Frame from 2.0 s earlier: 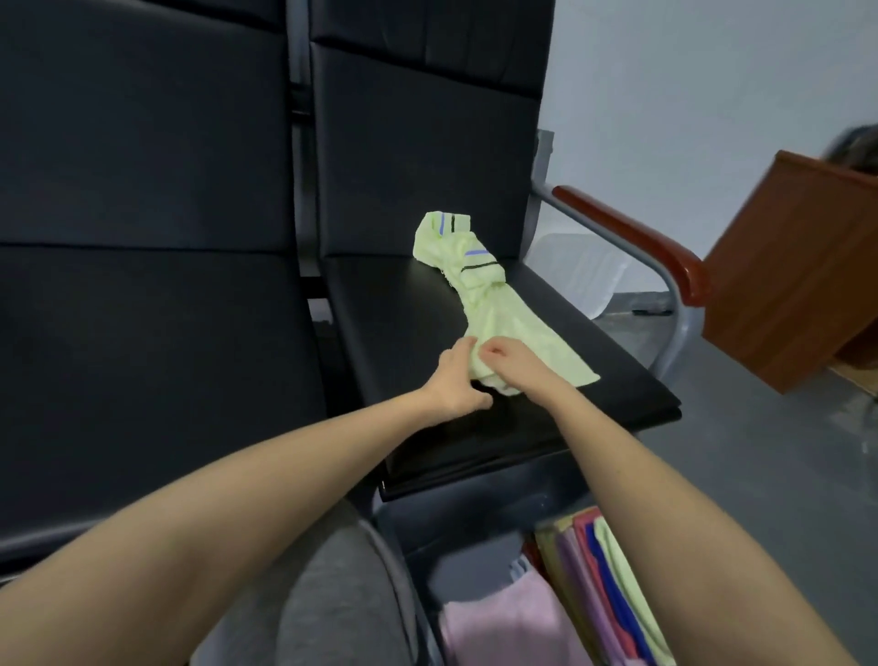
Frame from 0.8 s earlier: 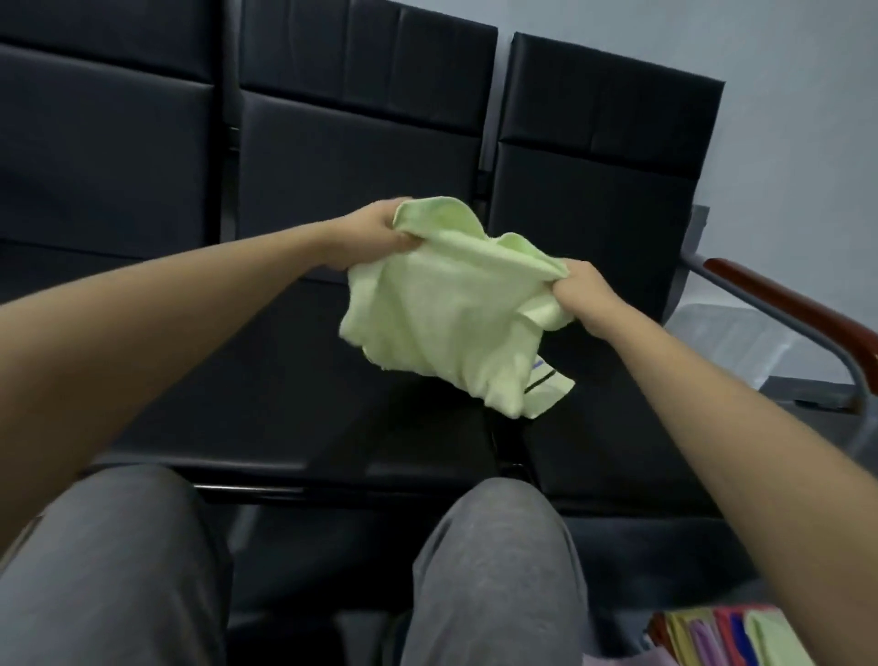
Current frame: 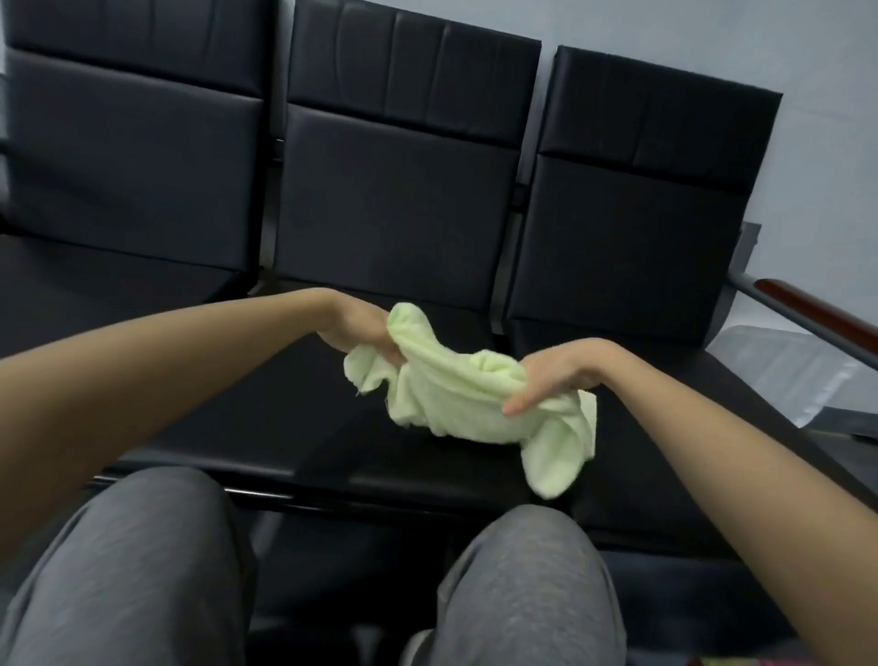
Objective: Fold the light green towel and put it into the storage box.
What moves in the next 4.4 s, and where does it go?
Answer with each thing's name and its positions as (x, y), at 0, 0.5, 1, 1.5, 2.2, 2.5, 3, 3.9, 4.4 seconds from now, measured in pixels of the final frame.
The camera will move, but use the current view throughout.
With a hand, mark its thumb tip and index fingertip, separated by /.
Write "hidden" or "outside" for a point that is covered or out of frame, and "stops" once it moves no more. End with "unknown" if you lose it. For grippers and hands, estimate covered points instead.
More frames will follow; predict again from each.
light green towel: (473, 398) (483, 285) (409, 261) (389, 415) (381, 418) (382, 431) (390, 398) (378, 365) (381, 369)
left hand: (406, 370)/(414, 376) (404, 217)/(403, 224) (345, 260)/(342, 246) (335, 368)/(323, 375) (275, 307)/(276, 315) (285, 317)/(281, 307) (295, 288)/(290, 286) (242, 311)/(245, 321) (301, 313)/(307, 273)
right hand: (503, 422)/(503, 418) (512, 236)/(509, 233) (476, 259)/(463, 251) (436, 381)/(445, 367) (423, 299)/(419, 305) (428, 319)/(413, 310) (461, 284)/(451, 294) (489, 336)/(480, 335) (469, 335)/(480, 318)

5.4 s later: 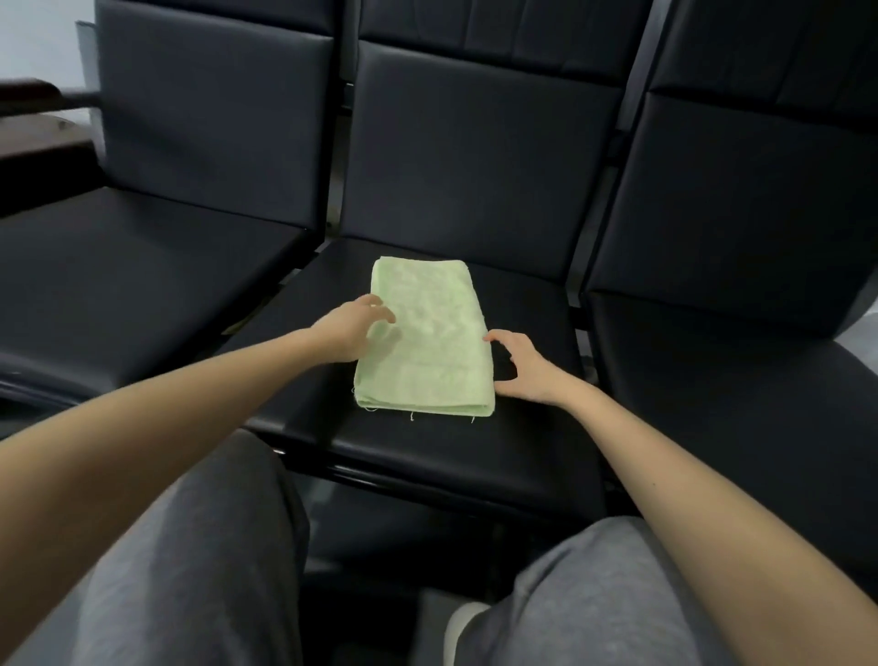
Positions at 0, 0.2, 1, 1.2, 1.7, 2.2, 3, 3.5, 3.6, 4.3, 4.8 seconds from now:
light green towel: (427, 336) (423, 335) (445, 340) (447, 342) (507, 358) (749, 488) outside outside outside outside outside
left hand: (361, 335)/(391, 319) (358, 361)/(393, 335) (413, 316)/(392, 311) (412, 327)/(394, 321) (483, 336)/(475, 327) (724, 434)/(727, 408) outside/(751, 641) outside outside outside (653, 618)/(631, 587)
right hand: (484, 387)/(480, 339) (469, 398)/(460, 369) (494, 311)/(508, 316) (494, 339)/(507, 339) (546, 355)/(545, 341) (803, 475)/(801, 458) outside outside outside outside outside

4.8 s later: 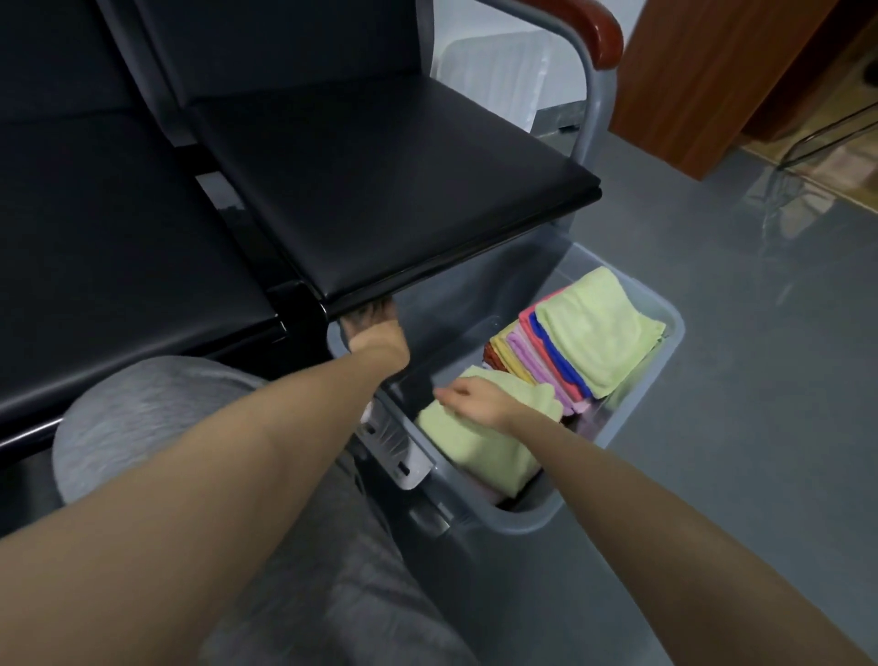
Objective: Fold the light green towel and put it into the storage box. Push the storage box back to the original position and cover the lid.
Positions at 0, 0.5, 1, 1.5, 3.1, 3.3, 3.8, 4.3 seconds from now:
light green towel: (488, 437) (591, 443) stops
gray plastic storage box: (505, 368) (507, 379) (549, 383) (551, 384) (577, 385) (621, 391) (839, 255) outside
left hand: (387, 359)/(368, 352) (375, 365)/(337, 325) (475, 347)/(445, 342) (448, 331)/(434, 330) (513, 281)/(485, 287) (553, 278)/(535, 290) (715, 102)/(691, 119) outside
right hand: (433, 389)/(443, 411) (451, 496)/(399, 425) (547, 507)/(539, 498) (584, 410)/(576, 419) (704, 408)/(703, 438) (772, 431)/(772, 456) outside outside

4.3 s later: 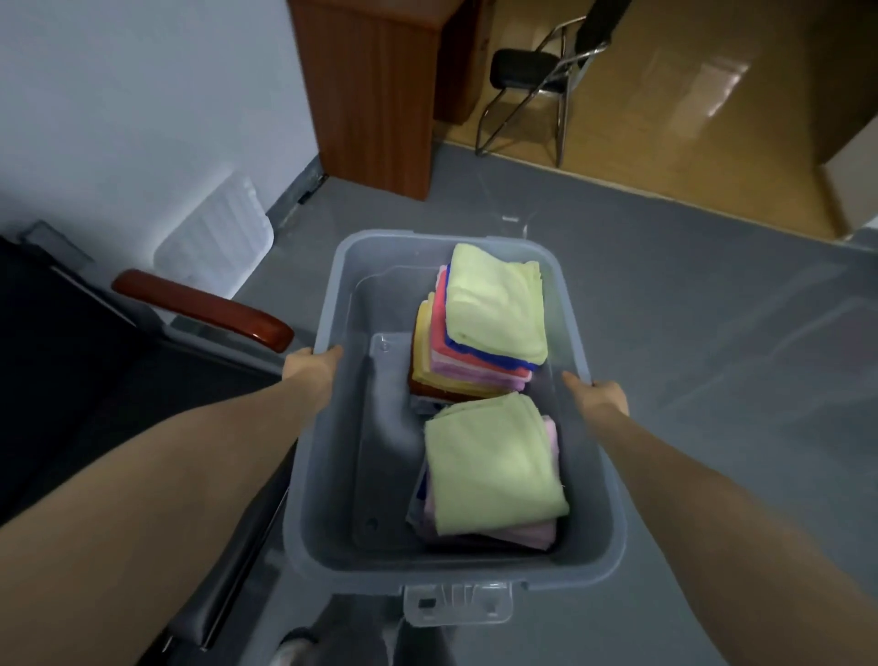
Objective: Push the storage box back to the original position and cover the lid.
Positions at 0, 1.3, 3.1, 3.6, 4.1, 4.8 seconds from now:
gray plastic storage box: (453, 409) (362, 149) (306, 248) (283, 248) (271, 250) (266, 243)
white plastic lid: (213, 244) (213, 244) (213, 244) (213, 244) (213, 244) (208, 210)
left hand: (343, 342)/(337, 351) (265, 127)/(260, 150) (249, 224)/(246, 232) (233, 236)/(227, 237) (226, 242)/(217, 243) (202, 227)/(188, 215)
right hand: (565, 371)/(575, 395) (416, 108)/(429, 125) (361, 260)/(371, 264) unknown

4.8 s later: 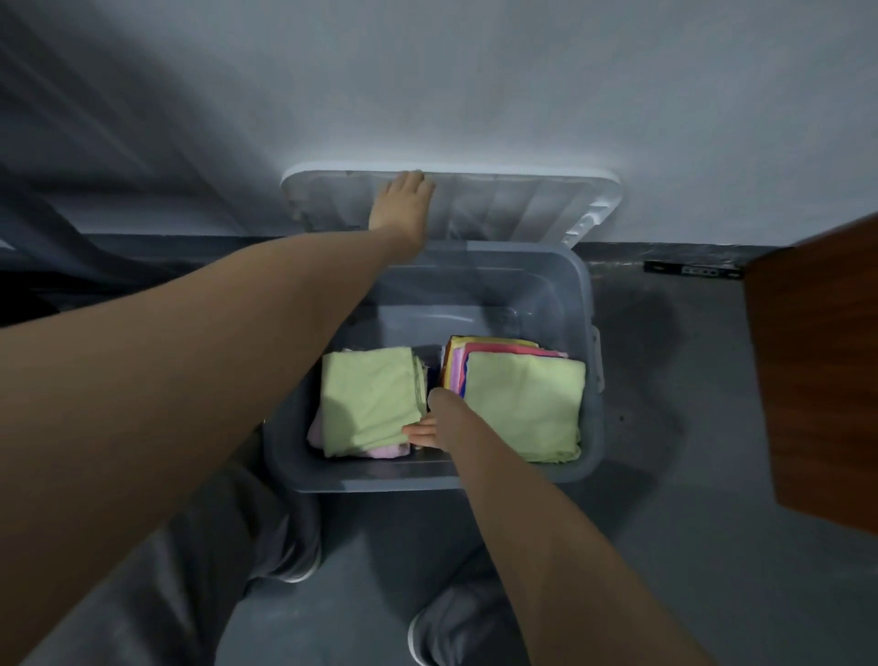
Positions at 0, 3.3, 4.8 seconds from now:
white plastic lid: (453, 209) (447, 356) (447, 351)
left hand: (409, 219)/(423, 175) (279, 414)/(268, 401) (264, 388)/(252, 375)
right hand: (426, 400)/(415, 412) (428, 479)/(428, 479) (263, 371)/(257, 350)

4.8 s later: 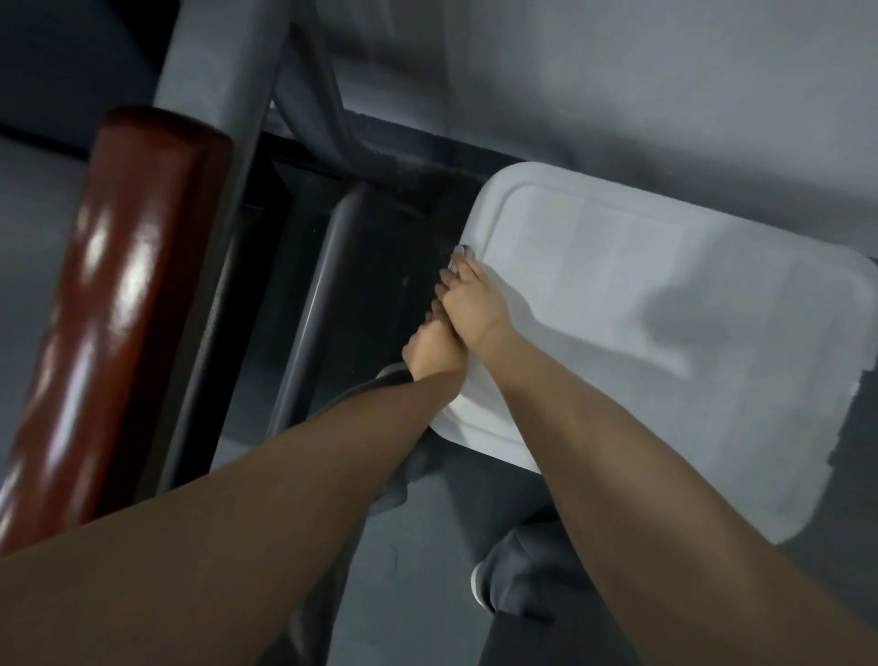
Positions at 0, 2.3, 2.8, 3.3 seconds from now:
left hand: (446, 321)/(432, 301) (812, 414)/(815, 418) unknown
right hand: (447, 302)/(442, 276) (811, 432)/(828, 429) unknown

